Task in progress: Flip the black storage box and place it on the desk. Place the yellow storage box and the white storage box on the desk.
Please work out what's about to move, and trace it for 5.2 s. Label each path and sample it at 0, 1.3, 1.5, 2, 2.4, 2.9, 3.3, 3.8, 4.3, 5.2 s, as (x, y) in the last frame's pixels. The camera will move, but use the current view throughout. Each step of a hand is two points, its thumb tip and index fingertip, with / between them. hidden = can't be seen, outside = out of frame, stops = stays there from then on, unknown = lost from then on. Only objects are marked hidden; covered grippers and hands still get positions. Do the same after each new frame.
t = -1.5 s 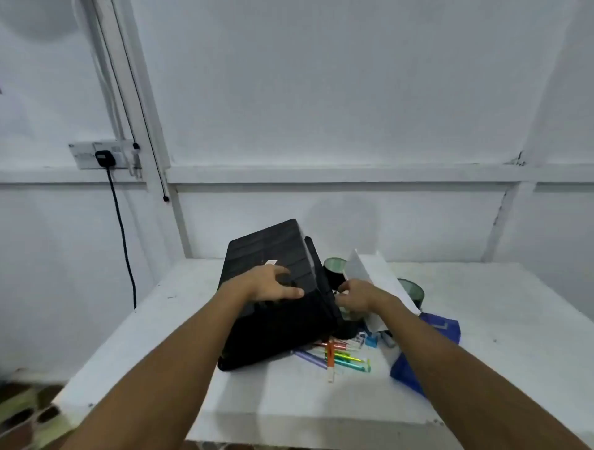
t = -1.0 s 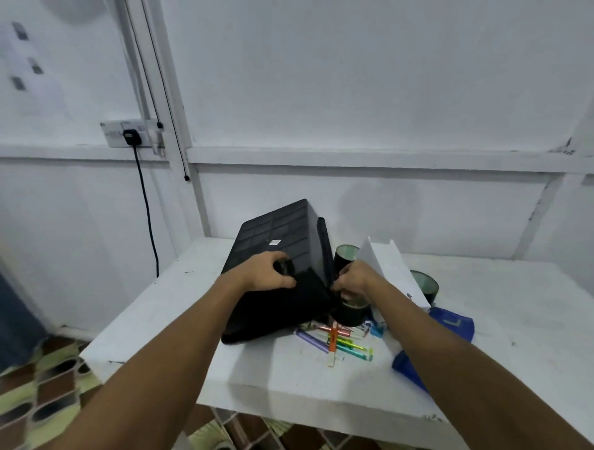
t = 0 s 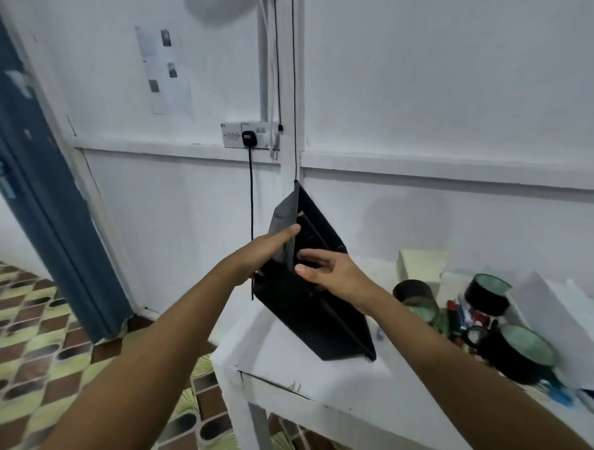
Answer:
black storage box: (308, 283) (305, 288) (311, 288) (336, 264) stops
yellow storage box: (420, 269) (420, 269) (420, 269) (420, 269) (430, 269) (427, 263) (432, 253) (415, 255) (441, 250) (441, 250)
white storage box: (560, 329) (560, 329) (560, 329) (560, 329) (560, 329) (560, 329) (560, 329) (560, 329) (560, 329) (571, 316)
left hand: (299, 228)/(297, 237) (257, 294)/(259, 281) (288, 276)/(289, 263) (405, 253)/(400, 243) (437, 270)/(414, 253) (434, 269)/(412, 264) (418, 255)/(415, 244) (398, 267)/(396, 243) (507, 265)/(503, 242) (577, 320)/(544, 266)
right hand: (298, 270)/(298, 252) (338, 311)/(355, 287) (358, 293)/(383, 270) (453, 270)/(452, 263) (439, 279)/(442, 284) (429, 281)/(437, 274) (434, 267)/(438, 245) (428, 269)/(429, 251) (538, 270)/(539, 252) outside

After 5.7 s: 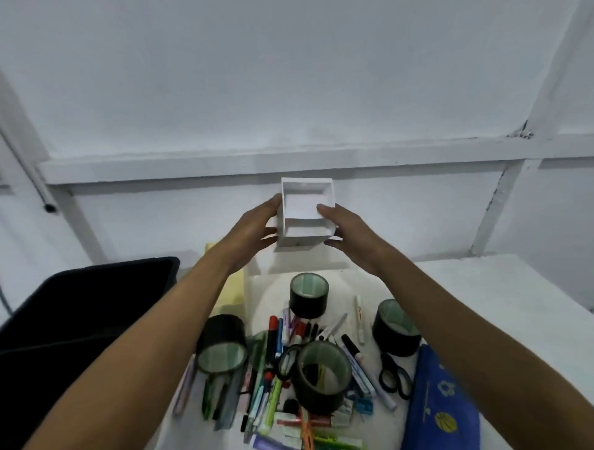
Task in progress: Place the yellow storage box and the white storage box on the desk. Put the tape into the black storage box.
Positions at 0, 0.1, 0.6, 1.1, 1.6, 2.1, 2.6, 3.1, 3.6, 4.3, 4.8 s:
white storage box: (306, 212) (299, 217) (287, 240) (283, 250) (281, 248) (278, 255) stops
black tape roll: (221, 345) (221, 345) (221, 345) (221, 345) (221, 345) (221, 345) (222, 345) (222, 340) (126, 274) (91, 296) (100, 303)
black tape roll: (308, 295) (308, 295) (308, 295) (308, 295) (308, 295) (308, 295) (311, 304) (306, 302) (187, 273) (119, 285) (120, 290)
left hand: (284, 195)/(296, 200) (276, 201)/(286, 208) (275, 216)/(268, 212) (268, 219)/(266, 223) (269, 247)/(262, 224) (262, 254)/(258, 230) (249, 321)/(238, 286) (206, 339)/(214, 315) (85, 268)/(88, 269) (45, 301)/(49, 297) (54, 311)/(56, 299)
right hand: (318, 211)/(309, 211) (305, 217)/(298, 213) (292, 222)/(287, 221) (288, 232)/(284, 230) (283, 227)/(285, 235) (281, 237)/(285, 241) (295, 309)/(302, 284) (315, 308)/(310, 299) (195, 279)/(186, 272) (125, 303)/(116, 295) (127, 305)/(122, 303)

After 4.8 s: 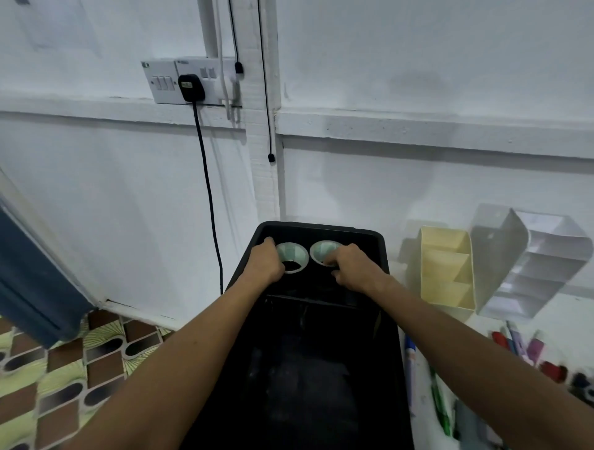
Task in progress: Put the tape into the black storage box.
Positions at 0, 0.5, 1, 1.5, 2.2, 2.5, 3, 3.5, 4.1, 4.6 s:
black tape roll: hidden hidden hidden hidden outside outside outside (358, 254) (301, 264) (304, 272)
black tape roll: outside outside outside outside outside outside outside (414, 261) (341, 266) (342, 275)
left hand: (275, 261)/(273, 249) (273, 270)/(276, 268) (279, 266)/(273, 264) (372, 264)/(368, 245) outside outside outside (358, 265)/(351, 255) (299, 284)/(289, 278) (303, 292)/(301, 284)
right hand: (337, 274)/(328, 269) (334, 276)/(335, 265) (333, 275)/(332, 268) (404, 276)/(401, 263) outside outside outside (429, 273)/(420, 258) (353, 284)/(343, 267) (358, 299)/(348, 287)

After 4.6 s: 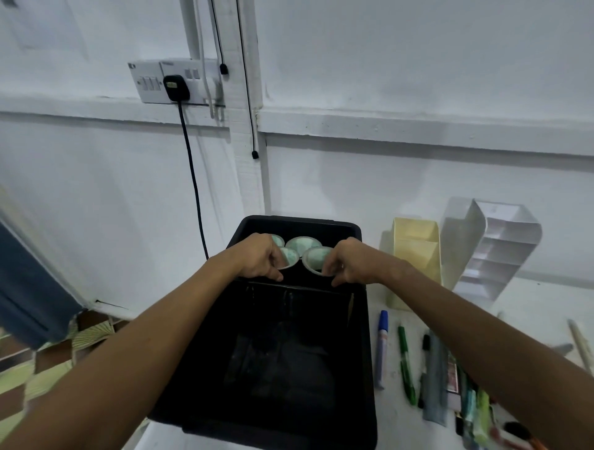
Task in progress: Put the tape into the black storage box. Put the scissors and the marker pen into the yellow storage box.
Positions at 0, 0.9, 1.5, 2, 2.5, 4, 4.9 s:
black tape roll: (284, 260) (287, 272) stops
black tape roll: (319, 263) (316, 275) (333, 279) stops
large black-handled scissors: (519, 383) (519, 383) (519, 383) (519, 383) (529, 379) (438, 172) (403, 213)
small black-handled scissors: outside outside outside outside hidden (521, 210) (427, 223)
left hand: (283, 278)/(281, 272) (287, 284)/(288, 285) (367, 261)/(365, 257) (478, 348)/(470, 332) (553, 415)/(504, 377) (461, 160)/(451, 153) (410, 203)/(403, 208)
right hand: (333, 285)/(325, 273) (328, 287)/(319, 285) (393, 278)/(387, 269) (539, 368)/(527, 356) outside (523, 213)/(528, 210) (431, 227)/(432, 230)

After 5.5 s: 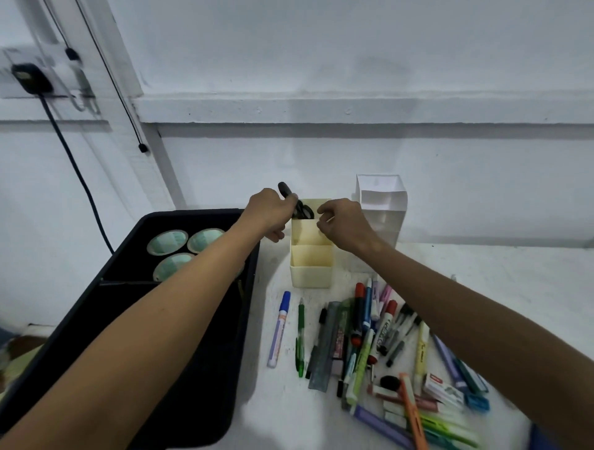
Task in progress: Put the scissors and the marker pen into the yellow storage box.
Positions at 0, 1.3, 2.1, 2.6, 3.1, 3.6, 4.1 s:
blue-capped marker: (278, 328) (292, 310) (293, 206) (295, 229) (295, 238) stops
black marker with red cap: (357, 312) (348, 322) (326, 209) (312, 230) (305, 238) stops
white marker with black cap: (500, 383) (500, 383) (500, 383) (500, 383) (500, 383) (500, 383) (495, 367)
left hand: (294, 197)/(285, 218) (284, 336)/(282, 326) (281, 191)/(283, 186) (292, 220)/(295, 221) (304, 232)/(297, 219) (371, 303)/(369, 291) (395, 355)/(386, 333)
right hand: (326, 216)/(320, 210) (356, 321)/(342, 320) (331, 198)/(330, 187) (316, 227)/(314, 220) (318, 244)/(320, 223) (409, 306)/(403, 294) (485, 362)/(480, 345)

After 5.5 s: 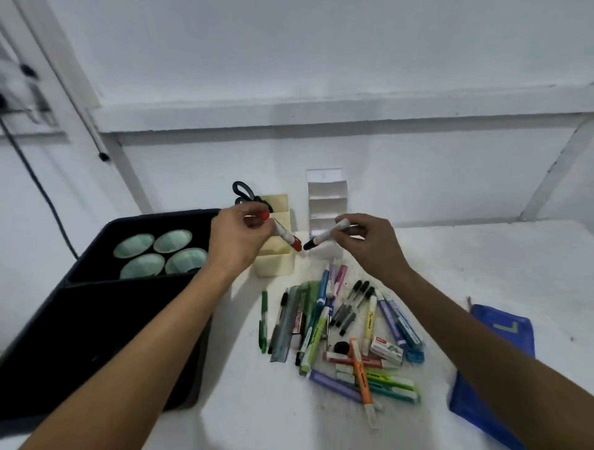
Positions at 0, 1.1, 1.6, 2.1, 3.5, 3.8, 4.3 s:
white marker with red cap: (282, 231) (266, 227) stops
white marker with black cap: (327, 235) (276, 226) (279, 227) (279, 227) (279, 227) hidden hidden
black pen: (278, 322) (278, 322) (278, 322) (277, 323) (260, 233) (245, 231) (249, 239)
black pen: (355, 312) (355, 312) (355, 312) (350, 317) (298, 226) (272, 230) (266, 228)
left hand: (272, 218)/(267, 206) (265, 221)/(264, 215) (276, 270)/(274, 260) (287, 304)/(280, 287) (256, 214)/(250, 208) (246, 213)/(243, 205) (252, 226)/(248, 220)
right hand: (336, 231)/(335, 228) (280, 225)/(281, 215) (317, 282)/(312, 272) (350, 327)/(342, 316) (296, 220)/(295, 204) (270, 220)/(271, 208) (265, 217)/(266, 205)

